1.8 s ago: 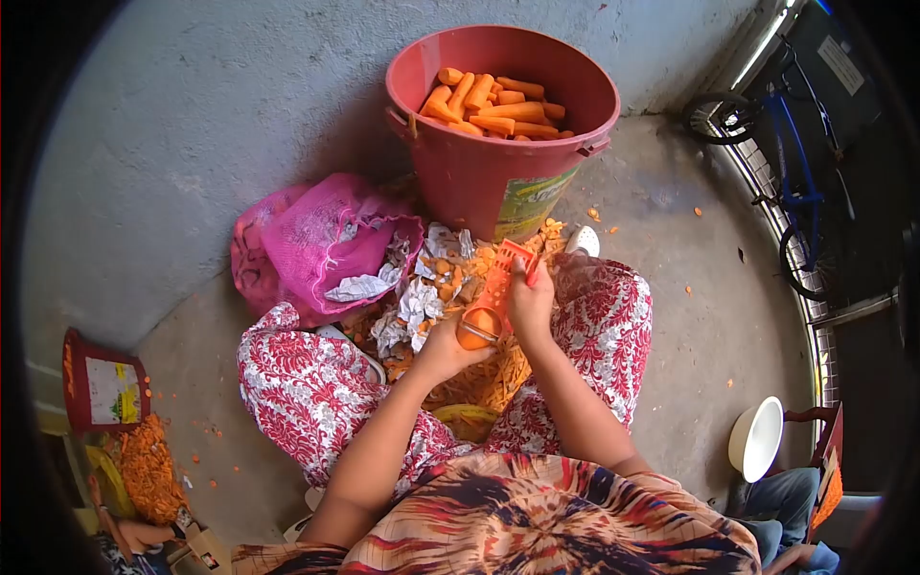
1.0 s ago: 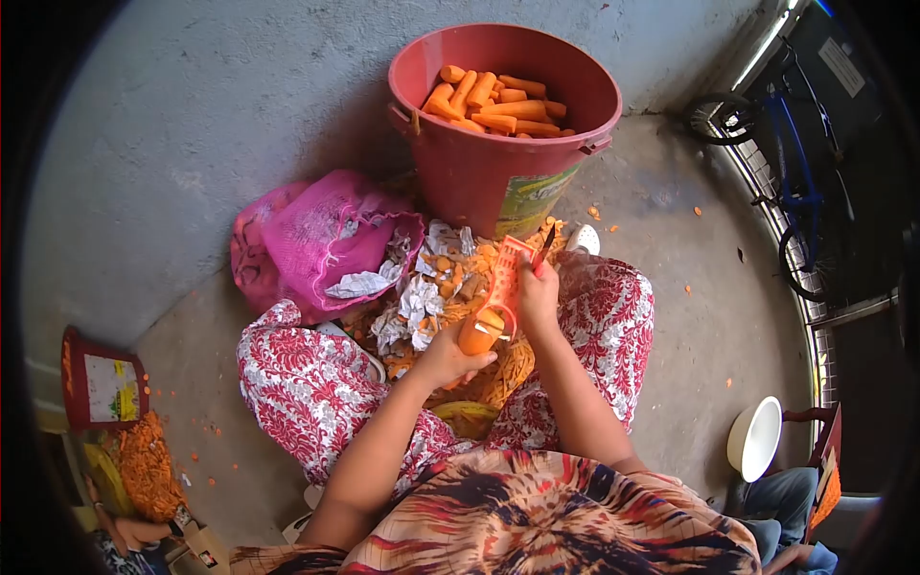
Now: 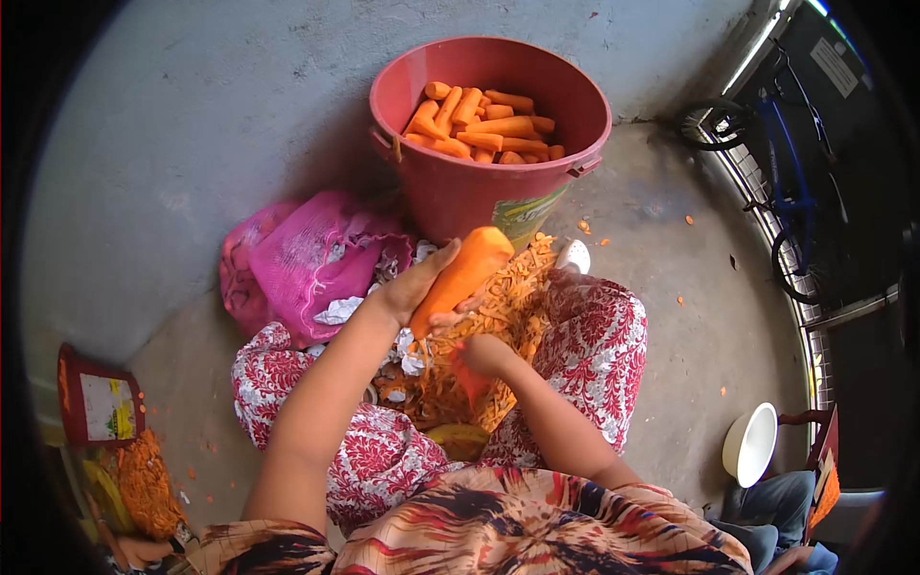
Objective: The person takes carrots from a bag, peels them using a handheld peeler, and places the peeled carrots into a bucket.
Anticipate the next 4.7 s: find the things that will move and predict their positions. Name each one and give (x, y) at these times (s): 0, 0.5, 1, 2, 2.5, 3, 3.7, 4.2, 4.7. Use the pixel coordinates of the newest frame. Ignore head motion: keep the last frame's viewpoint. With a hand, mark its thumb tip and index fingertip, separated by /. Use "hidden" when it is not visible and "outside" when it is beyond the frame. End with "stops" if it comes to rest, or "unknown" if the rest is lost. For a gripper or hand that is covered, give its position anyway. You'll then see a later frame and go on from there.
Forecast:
large thick carrot: (463, 276) (447, 327) (449, 349) (453, 133) stops
orange plastic peeler: (469, 374) (511, 276) (559, 256) (478, 361) (470, 358) (455, 365) (449, 363) (445, 361) (440, 360)
small red-handled knife: (549, 263) (559, 256) (594, 246) hidden hidden hidden hidden hidden hidden
left hand: (456, 247)/(486, 289) (431, 295)/(459, 315) (433, 314)/(450, 355) (360, 247)/(358, 251) (264, 272)/(264, 274) (284, 309)/(284, 306) (286, 294)/(288, 291) (276, 279)/(274, 281) (285, 241)/(301, 249)
right hand: (464, 360)/(464, 360) (534, 252)/(523, 255) (580, 239)/(577, 247) (472, 339)/(475, 340) (456, 335)/(465, 336) (442, 344)/(452, 343) (438, 343)/(449, 342) (435, 343)/(447, 341) (431, 339)/(441, 338)

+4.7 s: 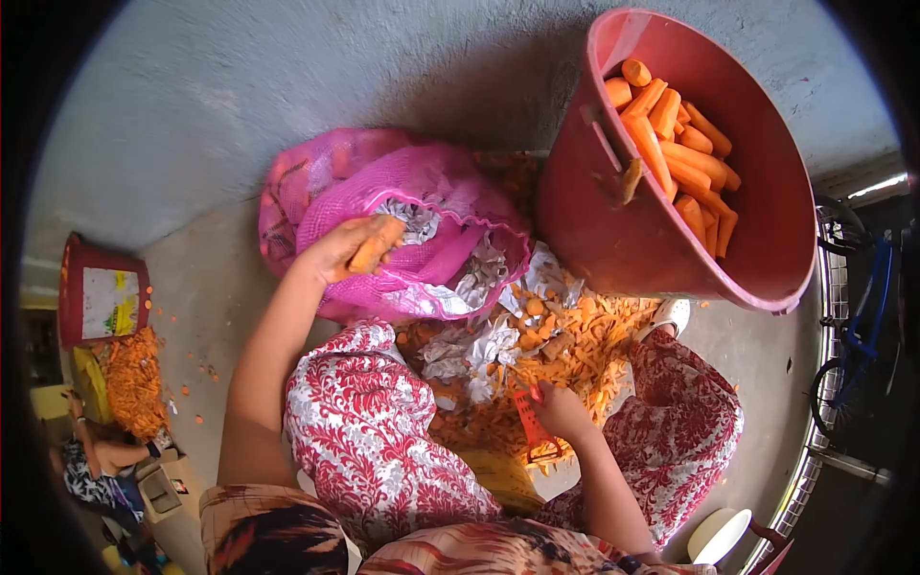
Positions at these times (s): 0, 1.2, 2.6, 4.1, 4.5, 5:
small carrot: (375, 246) (543, 496) (551, 515) (560, 509) stops
orange plastic peeler: (535, 424) (629, 461) (674, 420) (636, 431) (598, 476) (664, 433)
small red-handled knife: hidden (687, 445) (718, 418) (676, 431) (655, 459) (707, 429)
left hand: (379, 215)/(398, 228) (550, 479)/(568, 463) (564, 485)/(580, 496) (565, 484)/(582, 498) (559, 478)/(579, 481) (567, 487)/(582, 493)
right hand: (533, 398)/(543, 397) (672, 438)/(652, 444) (702, 408)/(685, 412) (677, 419)/(663, 427) (642, 452)/(628, 450) (694, 423)/(682, 421)

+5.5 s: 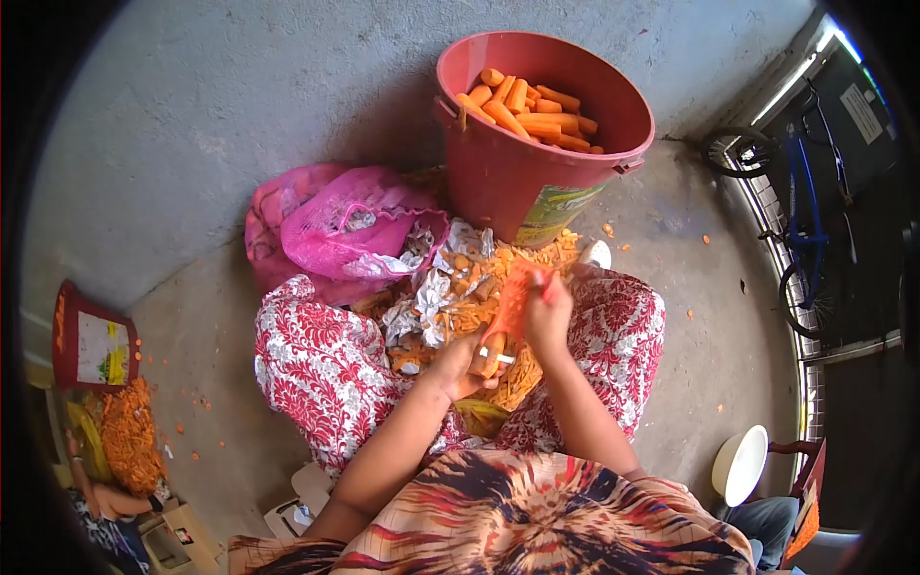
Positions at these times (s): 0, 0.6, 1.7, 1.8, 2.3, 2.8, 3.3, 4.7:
orange plastic peeler: (510, 308) (499, 316) (498, 322) (518, 296) (526, 295) (495, 317) (565, 271) (494, 322)
small red-handled knife: (549, 282) (538, 288) (535, 292) (558, 275) (566, 273) (537, 292) (607, 257) (529, 293)
left hand: (483, 326)/(503, 338) (483, 322)/(504, 330) (480, 322)/(500, 325) (479, 327)/(499, 332) (475, 317)/(498, 326) (478, 313)/(501, 312) (478, 316)/(499, 324) (481, 319)/(500, 325)
right hand: (541, 272)/(537, 288) (521, 281)/(526, 302) (520, 283)/(519, 299) (536, 269)/(532, 284) (544, 266)/(542, 280) (514, 286)/(518, 302) (590, 251)/(580, 259) (515, 285)/(516, 301)

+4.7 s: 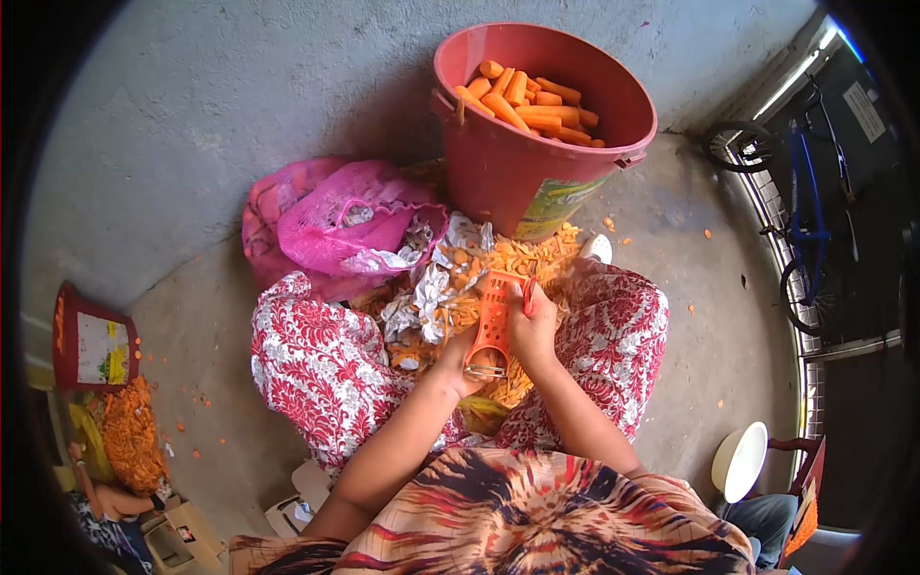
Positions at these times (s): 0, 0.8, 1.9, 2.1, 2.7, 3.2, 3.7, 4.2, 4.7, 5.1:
small carrot: (484, 364) (484, 365) (489, 354) (483, 350) (480, 319) (497, 328) (492, 339) (496, 343) stops
orange plastic peeler: (493, 321) (491, 323) (536, 283) (566, 272) (520, 314) (542, 298) (559, 283) (564, 278) (522, 300) (529, 290)
small red-handled knife: (529, 290) (526, 294) (570, 269) (606, 258) (551, 283) (583, 278) (595, 279) (603, 273) (557, 282) (559, 276)
left hand: (480, 317)/(500, 323) (478, 318)/(500, 326) (474, 318)/(498, 328) (480, 319)/(495, 325) (499, 325)/(490, 302) (489, 329)/(479, 321) (508, 349)/(502, 334) (509, 358)/(498, 347) (498, 359)/(485, 344) (491, 359)/(480, 347)
right hand: (514, 282)/(516, 298) (511, 286)/(519, 304) (567, 259)/(563, 276) (590, 253)/(581, 263) (534, 285)/(526, 292) (566, 274)/(557, 272) (581, 269)/(572, 265) (592, 263)/(584, 271) (560, 269)/(557, 278) (559, 273)/(558, 279)

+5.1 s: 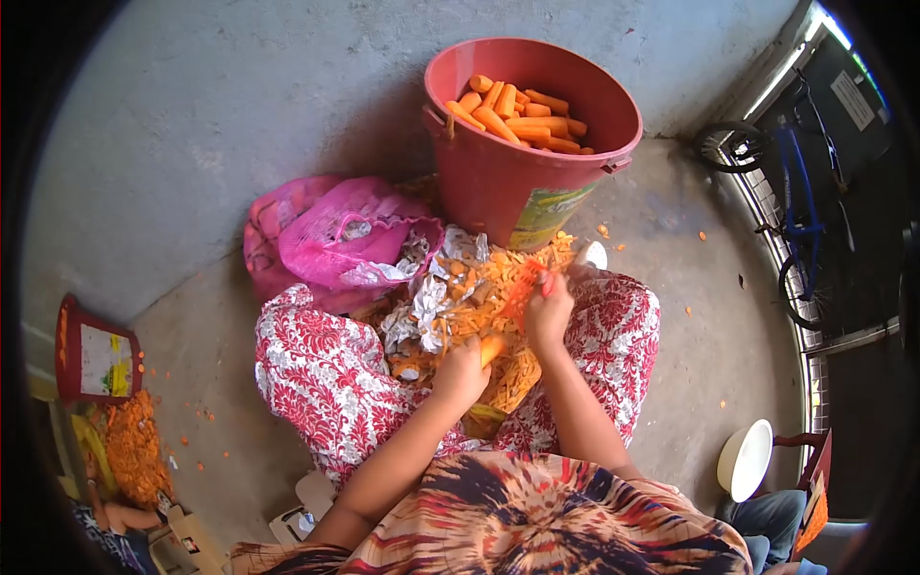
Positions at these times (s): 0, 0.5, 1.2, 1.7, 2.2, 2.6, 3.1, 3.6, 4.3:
small carrot: (489, 351) (485, 347) (496, 364) (494, 360) (495, 368) (488, 369) (494, 348) (492, 345) (464, 325)
orange plastic peeler: (520, 295) (559, 278) (562, 277) (527, 295) (527, 302) (574, 277) (547, 289) (531, 294) (499, 365)
small red-handled knife: (549, 280) (586, 266) (606, 260) (567, 277) (566, 282) (617, 263) (586, 272) (568, 276) (488, 325)
left hand: (486, 363)/(475, 352) (496, 360)/(485, 357) (505, 363)/(512, 369) (505, 374)/(504, 369) (502, 372)/(507, 370) (497, 382)/(504, 374) (494, 346)/(502, 342) (508, 362)/(503, 351) (480, 332)/(471, 321)
right hand: (549, 277)/(548, 284) (577, 262)/(571, 275) (587, 256)/(574, 263) (556, 269)/(546, 282) (548, 272)/(537, 283) (593, 260)/(580, 262) (572, 265)/(561, 266) (558, 269)/(548, 275) (498, 339)/(500, 336)

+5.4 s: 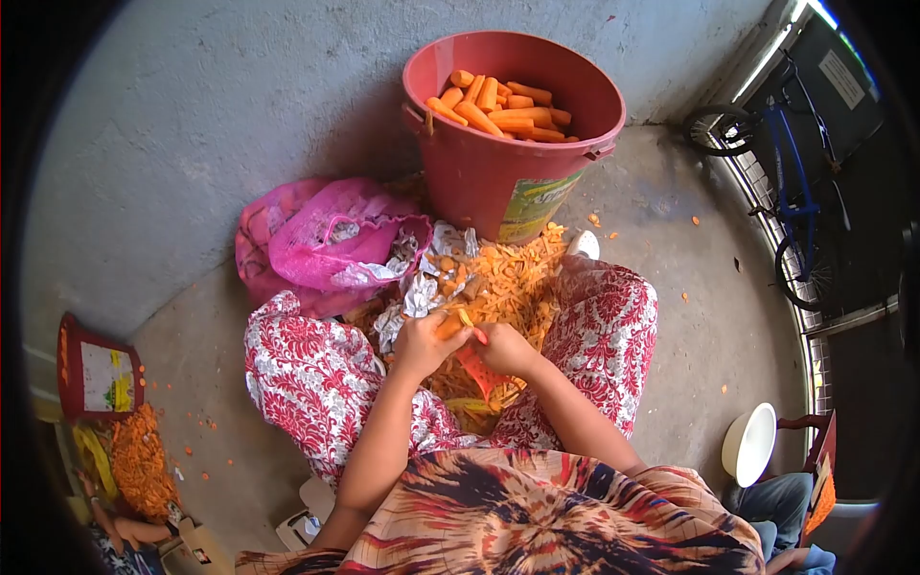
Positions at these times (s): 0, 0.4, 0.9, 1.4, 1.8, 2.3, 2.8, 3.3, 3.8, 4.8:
small carrot: (451, 325) (454, 325) (464, 326) (471, 324) (453, 313) (451, 312) (463, 326) (475, 328) (458, 317) hidden
orange plastic peeler: (482, 371) (481, 368) (479, 369) (475, 346) (481, 356) (476, 356) (476, 349) (516, 288) (529, 279) (461, 351)
small red-handled knife: (473, 328) (472, 328) (481, 318) (489, 308) (482, 316) (476, 319) (487, 312) (556, 272) (559, 265) hidden
left hand: (470, 333)/(453, 316) (468, 333)/(464, 328) (473, 340)/(477, 326) (472, 337)/(461, 315) (468, 322)/(457, 309) (464, 316)/(456, 308) (454, 311)/(470, 315) (488, 340)/(485, 321) (468, 340)/(459, 319) (294, 243)/(293, 239)
right hand: (475, 344)/(480, 343) (475, 339)/(476, 336) (467, 343)/(472, 342) (485, 315)/(486, 313) (477, 326)/(480, 331) (473, 332)/(472, 333) (485, 319)/(486, 320) (541, 260)/(540, 258) (544, 265)/(545, 269) (448, 328)/(457, 329)

